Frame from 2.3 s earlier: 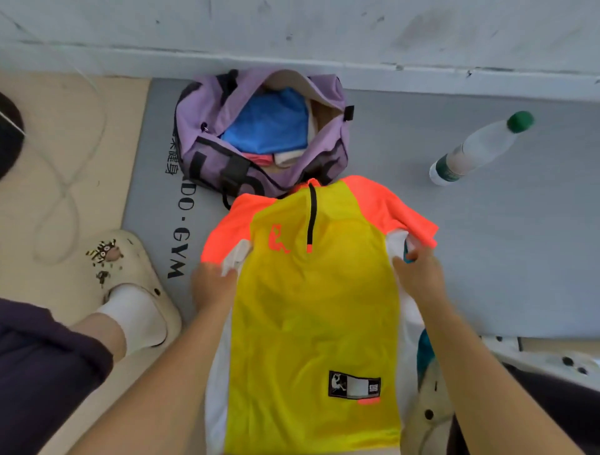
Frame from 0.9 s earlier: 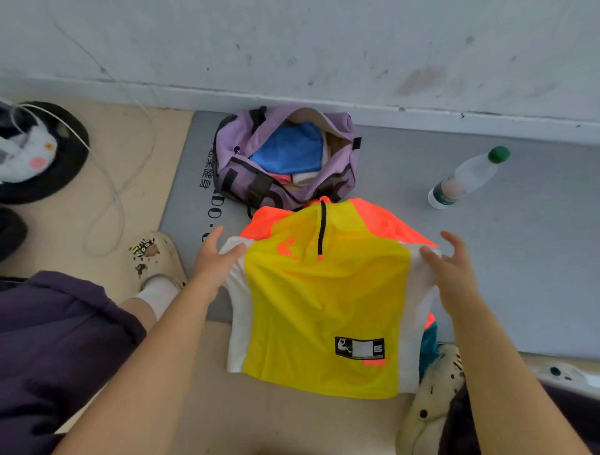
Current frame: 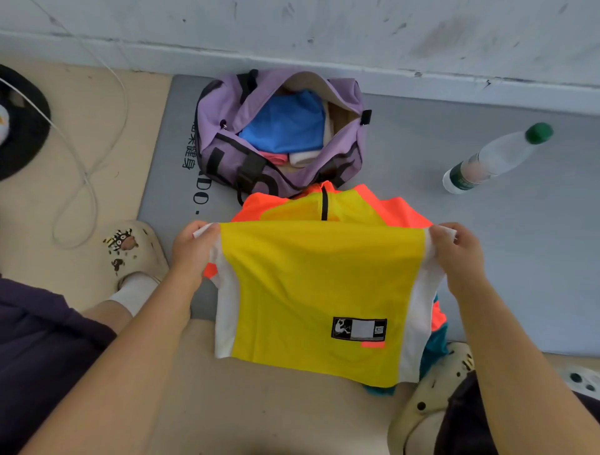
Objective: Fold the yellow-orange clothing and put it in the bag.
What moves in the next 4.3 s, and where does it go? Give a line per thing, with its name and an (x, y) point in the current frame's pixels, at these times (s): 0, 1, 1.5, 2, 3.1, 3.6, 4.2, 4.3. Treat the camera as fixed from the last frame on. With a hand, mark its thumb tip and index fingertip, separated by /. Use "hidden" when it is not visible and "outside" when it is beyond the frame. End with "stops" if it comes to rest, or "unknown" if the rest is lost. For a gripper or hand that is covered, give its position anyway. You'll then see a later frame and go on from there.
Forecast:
yellow-orange zip shirt: (323, 281) (324, 291) (328, 294) (349, 208) (334, 296) (325, 289) (330, 288) (330, 288)
left hand: (214, 225)/(216, 234) (291, 259)/(279, 257) (271, 275)/(248, 280) (238, 98)/(209, 120) (285, 263)/(274, 261) (244, 252)/(230, 248) (290, 236)/(285, 241) (284, 236)/(279, 242)
right hand: (434, 230)/(428, 233) (362, 259)/(372, 246) (380, 279)/(406, 283) (519, 111)/(531, 134) (388, 271)/(402, 277) (346, 236)/(371, 224) (358, 215)/(365, 225) (360, 218)/(365, 226)

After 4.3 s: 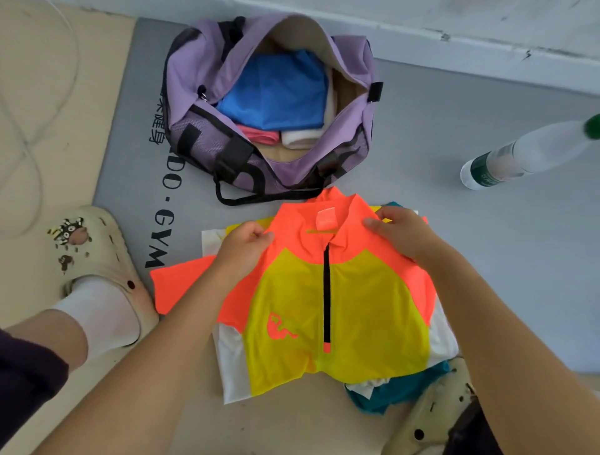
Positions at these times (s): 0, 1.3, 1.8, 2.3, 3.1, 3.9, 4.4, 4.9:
yellow-orange zip shirt: (323, 298) (319, 277) (319, 275) (329, 280) (322, 284) (323, 287) stops
left hand: (272, 234)/(265, 241) (275, 202)/(261, 192) (368, 317)/(362, 274) (369, 327)/(368, 283) (244, 335)/(232, 351) (204, 276)/(184, 252) (194, 271)/(182, 268) (216, 297)/(211, 301)
right hand: (364, 217)/(369, 227) (375, 204)/(381, 199) (428, 331)/(440, 336) (459, 353)/(467, 377) (323, 318)/(342, 270) (279, 307)/(290, 261) (279, 303)/(291, 258) (283, 278)/(292, 278)

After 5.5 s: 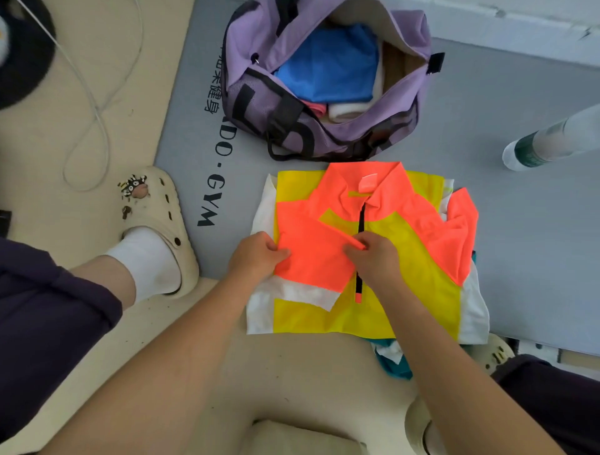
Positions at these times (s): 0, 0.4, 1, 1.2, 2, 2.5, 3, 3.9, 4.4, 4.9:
yellow-orange zip shirt: (366, 253) (363, 253) (359, 253) (361, 251) (372, 253) (374, 254) (362, 252) (362, 254) (361, 259) (377, 267)
left hand: (286, 249)/(275, 252) (283, 252)/(278, 258) (358, 250)/(354, 227) (393, 259)/(396, 226) (406, 258)/(394, 231) (423, 259)/(414, 268) (391, 250)/(396, 253) (393, 238)/(375, 245) (401, 293)/(403, 270) (458, 291)/(444, 296)
right hand: (348, 247)/(348, 248) (352, 225)/(356, 227) (426, 215)/(432, 202) (418, 223)/(427, 207) (506, 255)/(518, 257) (437, 239)/(426, 247) (419, 233)/(410, 225) (429, 263)/(444, 261) (454, 292)/(479, 306) (472, 322)/(465, 323)

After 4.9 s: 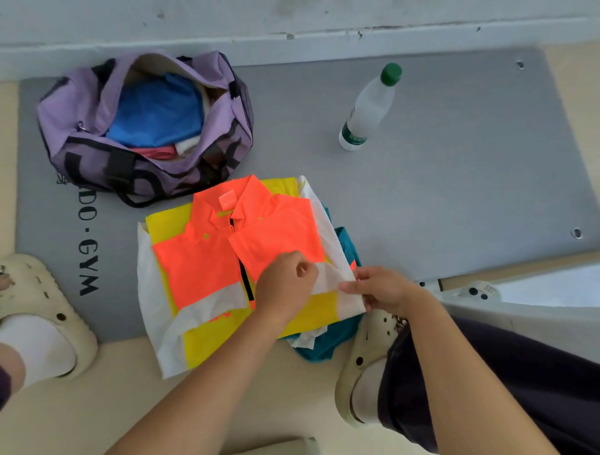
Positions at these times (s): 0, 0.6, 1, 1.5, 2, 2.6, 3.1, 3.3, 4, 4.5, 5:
yellow-orange zip shirt: (246, 270) (234, 265) (219, 263) (191, 285) (187, 286) (188, 285) (194, 283) (192, 282) (209, 273) (209, 260) (209, 262)
orange-white-green shirt: (326, 336) (326, 336) (326, 336) (326, 336) (326, 336) (326, 336) (353, 231) (348, 229) stops
left hand: (314, 265)/(308, 273) (312, 257)/(310, 262) (276, 263)/(275, 266) (177, 293)/(171, 303) (163, 306)/(159, 311) (175, 293)/(159, 265) (206, 290)/(184, 256) (204, 291)/(184, 257) (199, 229)/(197, 211) (180, 237)/(170, 225) (173, 283)/(163, 299)
right hand: (338, 286)/(341, 289) (301, 207)/(309, 223) (275, 209)/(282, 212) (155, 253)/(168, 248) (196, 244)/(202, 242) (214, 264)/(218, 258) (294, 221)/(309, 218) (218, 278)/(230, 285) (238, 222)/(234, 218) (283, 204)/(287, 197) (265, 255)/(285, 237)

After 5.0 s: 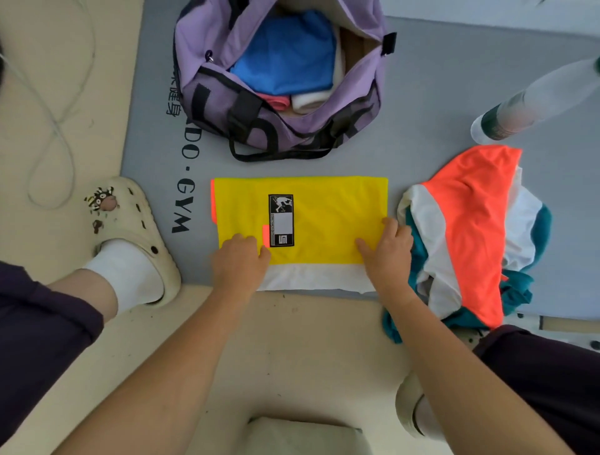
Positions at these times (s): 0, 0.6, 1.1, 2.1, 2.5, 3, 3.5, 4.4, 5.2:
yellow-orange zip shirt: (300, 233) (302, 237) (303, 240) (320, 249) (316, 248) (312, 232) (313, 229) (318, 232) (319, 234)
left hand: (262, 245)/(250, 258) (288, 251)/(273, 221) (270, 242)/(249, 219) (304, 248)/(287, 258) (293, 240)/(282, 237) (269, 221)/(261, 196) (278, 227)/(277, 213) (268, 184)/(271, 190) (279, 227)/(265, 230)
right hand: (359, 240)/(384, 226) (363, 275)/(371, 270) (307, 192)/(317, 179) (351, 248)/(368, 252) (357, 247)/(367, 257) (365, 229)/(372, 221) (359, 232)/(357, 212) (374, 178)/(369, 188) (356, 234)/(376, 242)

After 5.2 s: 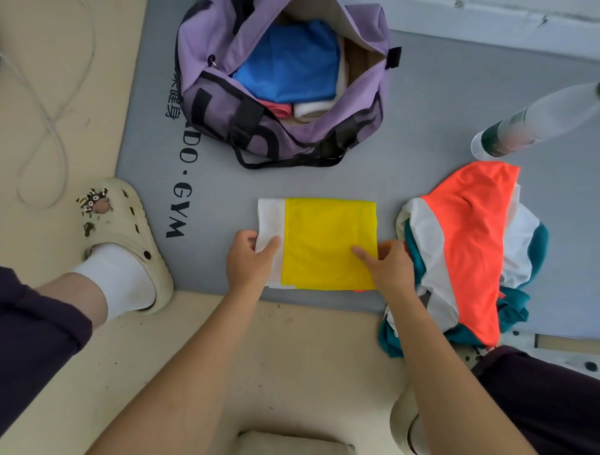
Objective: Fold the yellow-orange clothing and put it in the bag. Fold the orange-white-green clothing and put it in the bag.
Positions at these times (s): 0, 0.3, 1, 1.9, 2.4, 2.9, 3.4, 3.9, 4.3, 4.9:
yellow-orange zip shirt: (317, 244) (317, 247) (304, 105) (288, 65) (290, 56) (290, 56) (290, 56) (290, 56) (290, 56) hidden
orange-white-green shirt: (469, 258) (469, 258) (469, 258) (469, 258) (469, 258) (469, 258) (454, 260) (520, 284) outside outside
purple duffel bag: (283, 83) (283, 83) (283, 83) (283, 83) (285, 85) (285, 87) (250, 73) stops
left hand: (276, 236)/(262, 238) (301, 232)/(287, 236) (294, 82)/(267, 89) (247, 53)/(225, 41) (247, 64)/(223, 60) (278, 48)/(252, 9) (435, 230)/(420, 215) outside unknown
right hand: (355, 246)/(374, 254) (345, 234)/(355, 248) (338, 68)/(346, 83) (320, 64)/(347, 76) (346, 56)/(374, 71) (378, 64)/(390, 37) (472, 236)/(481, 249) outside unknown

